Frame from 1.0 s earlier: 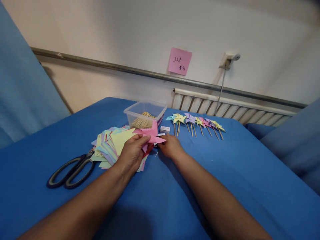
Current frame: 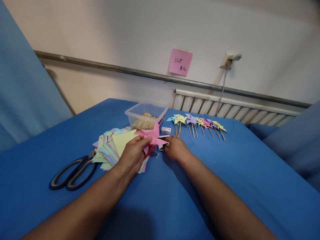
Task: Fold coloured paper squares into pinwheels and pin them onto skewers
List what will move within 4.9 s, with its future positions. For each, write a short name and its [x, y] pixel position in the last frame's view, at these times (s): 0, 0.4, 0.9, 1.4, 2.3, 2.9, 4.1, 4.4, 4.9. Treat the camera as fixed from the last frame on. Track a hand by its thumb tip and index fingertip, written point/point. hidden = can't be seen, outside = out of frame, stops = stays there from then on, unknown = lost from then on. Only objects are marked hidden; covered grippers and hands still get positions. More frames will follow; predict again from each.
pink paper pinwheel: [153, 137] [153, 138] [154, 138] [154, 137] [155, 138] [155, 139] [160, 143] stops
small open pin box: [163, 141] [165, 142] [164, 142] [163, 142] [164, 142] [166, 142] [172, 140] stops
left hand: [154, 139]/[148, 139] [155, 140]/[149, 141] [155, 140]/[149, 141] [154, 139]/[149, 140] [155, 140]/[150, 140] [156, 141]/[151, 142] [162, 144]/[157, 145] stops
right hand: [166, 145]/[162, 141] [168, 145]/[165, 145] [167, 145]/[164, 145] [166, 143]/[165, 143] [165, 145]/[163, 146] [172, 135]/[172, 138] [175, 157]/[177, 159] [177, 155]/[179, 157] [175, 158]/[176, 159]

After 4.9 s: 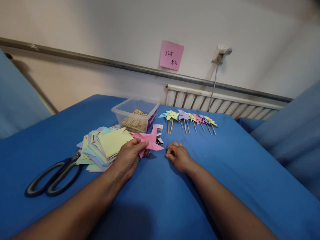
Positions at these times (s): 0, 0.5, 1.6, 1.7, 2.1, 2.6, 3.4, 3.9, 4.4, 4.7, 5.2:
pink paper pinwheel: [150, 141] [149, 141] [152, 144] [151, 144] [159, 147] [161, 149] stops
left hand: [151, 143]/[146, 144] [151, 143]/[146, 144] [152, 145]/[147, 149] [153, 145]/[148, 148] [158, 148]/[152, 153] [161, 152]/[158, 156] [161, 153]/[161, 150] [159, 152]/[160, 148] [161, 151]/[159, 151] [161, 153]/[161, 151] [159, 154]/[161, 150]

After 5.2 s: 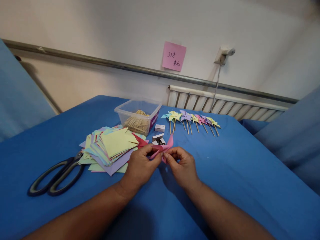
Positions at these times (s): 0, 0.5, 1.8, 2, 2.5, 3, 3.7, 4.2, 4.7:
right hand: [166, 155]/[165, 157] [166, 155]/[165, 157] [164, 153]/[170, 142] [164, 154]/[165, 151] [165, 153]/[165, 150] [165, 153]/[164, 150] [166, 155]/[166, 156] [170, 154]/[169, 152] [165, 156]/[160, 152]

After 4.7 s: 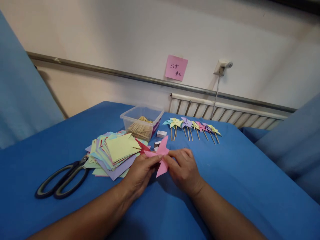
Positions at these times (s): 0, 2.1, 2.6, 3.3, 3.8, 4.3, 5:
pink paper pinwheel: [162, 155] [171, 180] [170, 178] [163, 158] stops
left hand: [164, 155]/[164, 159] [171, 184]/[165, 181] [168, 180]/[164, 177] [167, 158]/[164, 160] [167, 159]/[164, 165] [167, 159]/[165, 168] [167, 159]/[164, 165]
right hand: [168, 162]/[163, 158] [135, 129]/[137, 125] unknown

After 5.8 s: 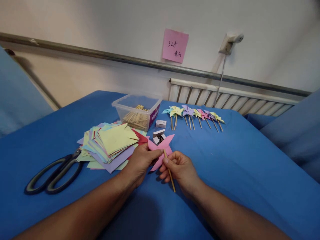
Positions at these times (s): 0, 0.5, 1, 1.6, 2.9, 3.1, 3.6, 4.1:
left hand: [166, 151]/[164, 156] [165, 150]/[160, 151] stops

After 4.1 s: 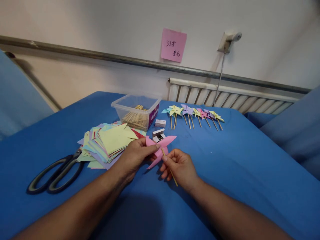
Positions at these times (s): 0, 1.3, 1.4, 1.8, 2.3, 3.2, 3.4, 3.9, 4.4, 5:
pink paper pinwheel: [160, 148] [162, 147] [163, 147] [162, 147] [162, 148] [158, 143] [156, 143] [157, 139] [152, 137] [198, 111]
wooden skewer: [170, 168] [169, 168] [169, 170] [167, 171] [168, 171] [162, 166] [160, 165] [161, 162] [155, 159] [196, 123]
small metal pin: hidden [162, 147] [163, 147] hidden hidden hidden hidden [157, 139] [152, 137] [198, 111]
left hand: [162, 145]/[158, 150] [166, 146]/[166, 154] [166, 147]/[165, 156] [163, 146]/[163, 149] [164, 146]/[164, 153] [158, 142]/[155, 146] [157, 141]/[155, 143] [157, 141]/[156, 147] [154, 139]/[153, 139] [159, 141]/[159, 140]
right hand: [160, 154]/[167, 161] [163, 151]/[161, 164] [163, 152]/[160, 165] [159, 157]/[159, 158] [163, 153]/[163, 157] [157, 160]/[160, 167] [154, 164]/[159, 172] [155, 161]/[161, 166] [150, 165]/[157, 167] [195, 127]/[194, 130]

